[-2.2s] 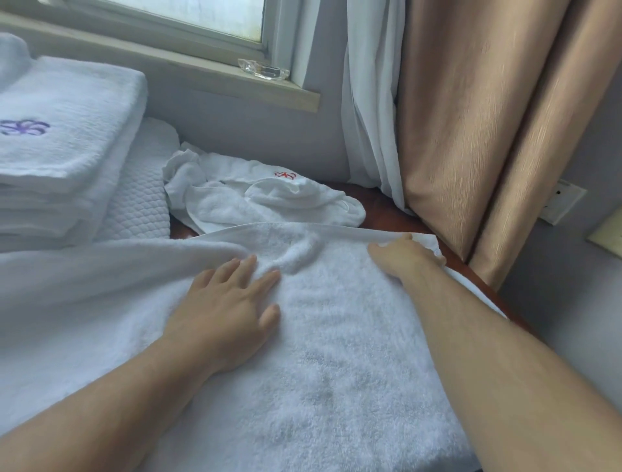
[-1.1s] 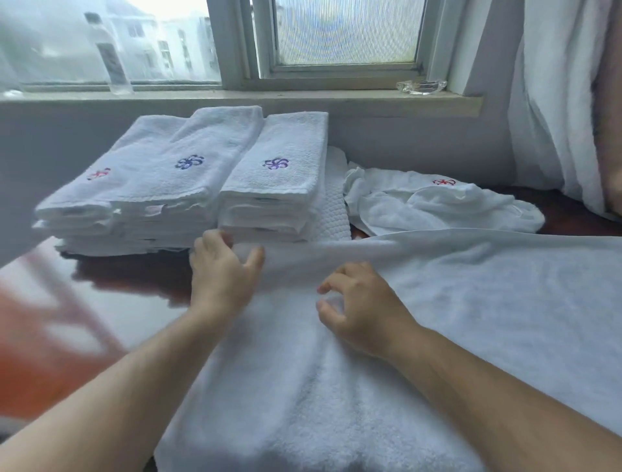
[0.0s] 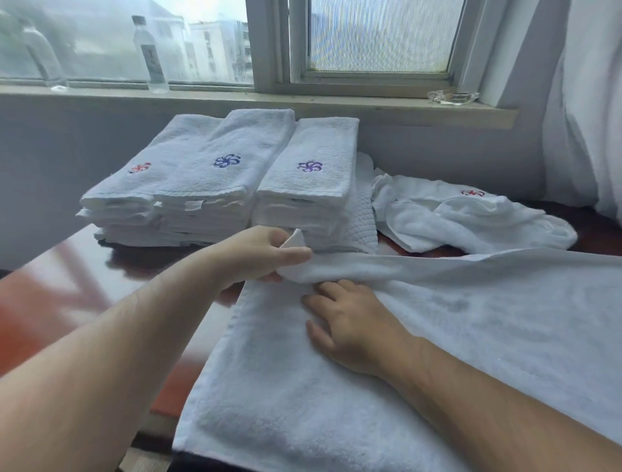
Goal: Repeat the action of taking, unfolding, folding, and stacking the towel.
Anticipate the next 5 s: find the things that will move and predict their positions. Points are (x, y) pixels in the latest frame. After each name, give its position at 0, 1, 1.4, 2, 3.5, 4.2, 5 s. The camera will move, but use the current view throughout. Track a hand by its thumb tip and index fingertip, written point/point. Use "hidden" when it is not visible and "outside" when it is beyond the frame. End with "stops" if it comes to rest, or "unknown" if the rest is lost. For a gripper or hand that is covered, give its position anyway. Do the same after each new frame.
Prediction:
white towel with red flower emblem: (462, 336) (447, 343) (531, 358) (484, 351) (469, 380) (476, 372) (475, 394)
left hand: (307, 258)/(296, 265) (258, 292)/(268, 286) (312, 289)/(319, 266) (251, 277)/(253, 273) (494, 291)/(504, 292) (534, 270)/(521, 272) (553, 345)/(532, 347)
right hand: (307, 321)/(305, 302) (331, 330)/(326, 324) (440, 339)/(416, 328) (370, 337)/(355, 302) outside outside outside

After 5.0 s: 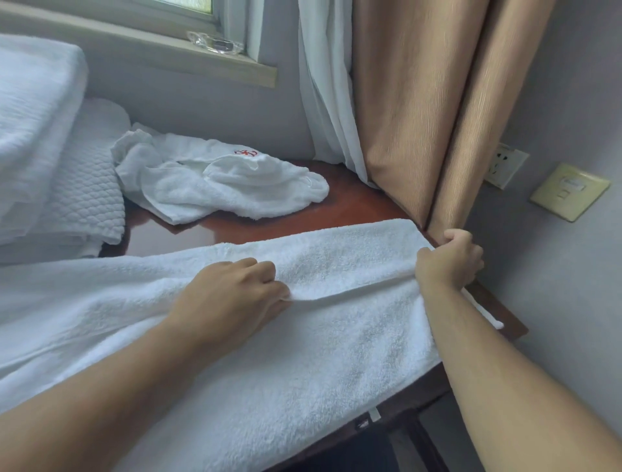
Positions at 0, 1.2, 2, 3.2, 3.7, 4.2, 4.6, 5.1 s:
white towel with red flower emblem: (248, 355) (236, 329) (254, 317) (177, 374) (194, 382) (221, 380) (284, 294) (258, 262)
left hand: (289, 292)/(279, 298) outside outside outside outside outside outside outside
right hand: (434, 255)/(444, 237) (107, 329)/(100, 294) (168, 314)/(141, 325) outside outside outside/(78, 468) (145, 282)/(177, 279) (145, 271)/(178, 267)

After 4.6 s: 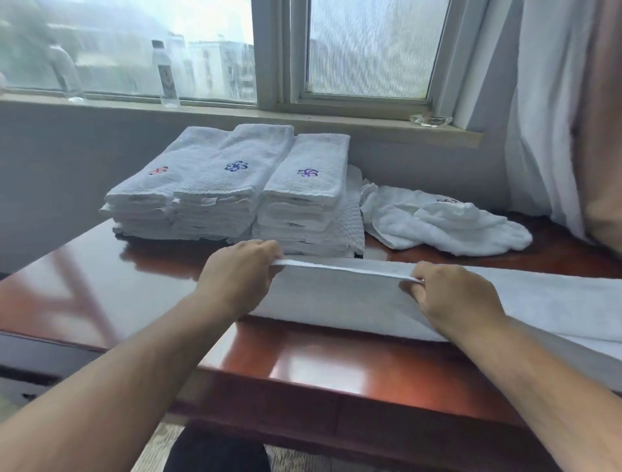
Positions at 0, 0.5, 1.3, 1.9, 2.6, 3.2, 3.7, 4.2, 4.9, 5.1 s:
white towel with red flower emblem: (510, 307) (476, 282) (411, 296) (447, 312) (426, 314) (437, 288) (410, 289) (424, 294) (414, 312) (395, 302)
left hand: (282, 259)/(277, 258) (296, 271)/(301, 256) (533, 287)/(518, 294) (506, 255)/(494, 258) (452, 275)/(458, 259) (279, 274)/(275, 255) (259, 278)/(235, 267) (258, 286)/(232, 284) (230, 265)/(225, 275) (216, 262)/(222, 269)
right hand: (398, 276)/(413, 281) (384, 273)/(405, 276) outside outside (552, 265)/(553, 269) (340, 282)/(341, 289) (306, 291)/(301, 287) (307, 292)/(298, 287) (281, 294)/(274, 296) (274, 283)/(271, 293)

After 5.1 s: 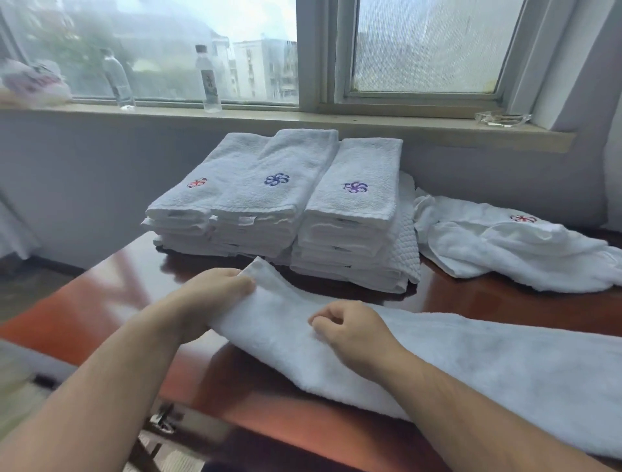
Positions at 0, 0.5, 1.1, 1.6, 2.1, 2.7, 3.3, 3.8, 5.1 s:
white towel with red flower emblem: (466, 360) (559, 365) (547, 356) outside outside outside outside outside (429, 263)
left hand: (252, 292)/(258, 298) (410, 291)/(424, 293) (446, 304)/(478, 292) (611, 328)/outside outside outside (519, 318)/(476, 296) (558, 288)/(556, 303) (385, 275)/(393, 273)
right hand: (315, 320)/(312, 331) (444, 257)/(381, 291) (524, 302)/(502, 313) outside outside outside outside (600, 426)/(608, 345) (478, 182)/(465, 186)

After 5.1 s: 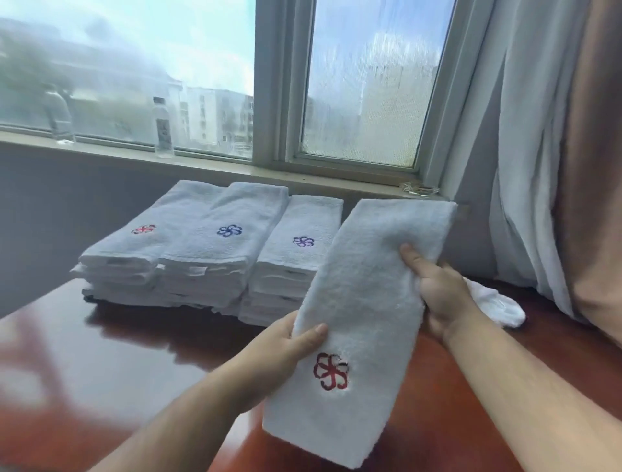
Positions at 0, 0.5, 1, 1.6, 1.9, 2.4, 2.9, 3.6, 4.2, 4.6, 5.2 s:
white towel with red flower emblem: (362, 316) (240, 250) (171, 226) (171, 226) (177, 214) (176, 223) (176, 218) (270, 189) stops
white towel with red flower emblem: (489, 299) (489, 299) (489, 299) (489, 299) (489, 299) (489, 299) (489, 299) (489, 299) (489, 299) (489, 299) (437, 264)
left hand: (328, 325)/(335, 322) (197, 235)/(204, 242) (137, 204)/(145, 213) (132, 209)/(124, 227) (162, 202)/(147, 189) (176, 228)/(160, 205) (179, 227)/(151, 209) (343, 297)/(348, 290) (417, 315)/(410, 298) (419, 291)/(404, 265) (414, 304)/(426, 303)
right hand: (399, 246)/(391, 247) (265, 189)/(259, 189) (201, 175)/(203, 172) (206, 192)/(219, 190) (207, 187)/(211, 176) (185, 189)/(193, 182) (197, 195)/(199, 190) (404, 322)/(398, 318) (450, 314)/(448, 313) (437, 280)/(445, 264) (517, 283)/(506, 280)

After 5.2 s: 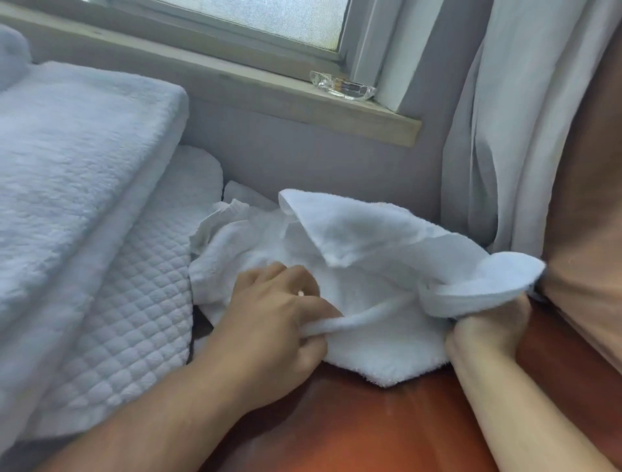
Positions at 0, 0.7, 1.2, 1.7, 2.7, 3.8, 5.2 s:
white towel with red flower emblem: (374, 268) (336, 274) (373, 259) (346, 267) (332, 276) outside outside
left hand: (319, 329)/(341, 318) (311, 285)/(309, 228) (324, 311)/(341, 288) (326, 316)/(348, 316) (336, 316)/(336, 313) unknown
right hand: (491, 264)/(477, 261) (355, 277)/(391, 232) (418, 245)/(397, 264) (371, 297)/(386, 307) (358, 292)/(352, 273) outside/(597, 441) outside

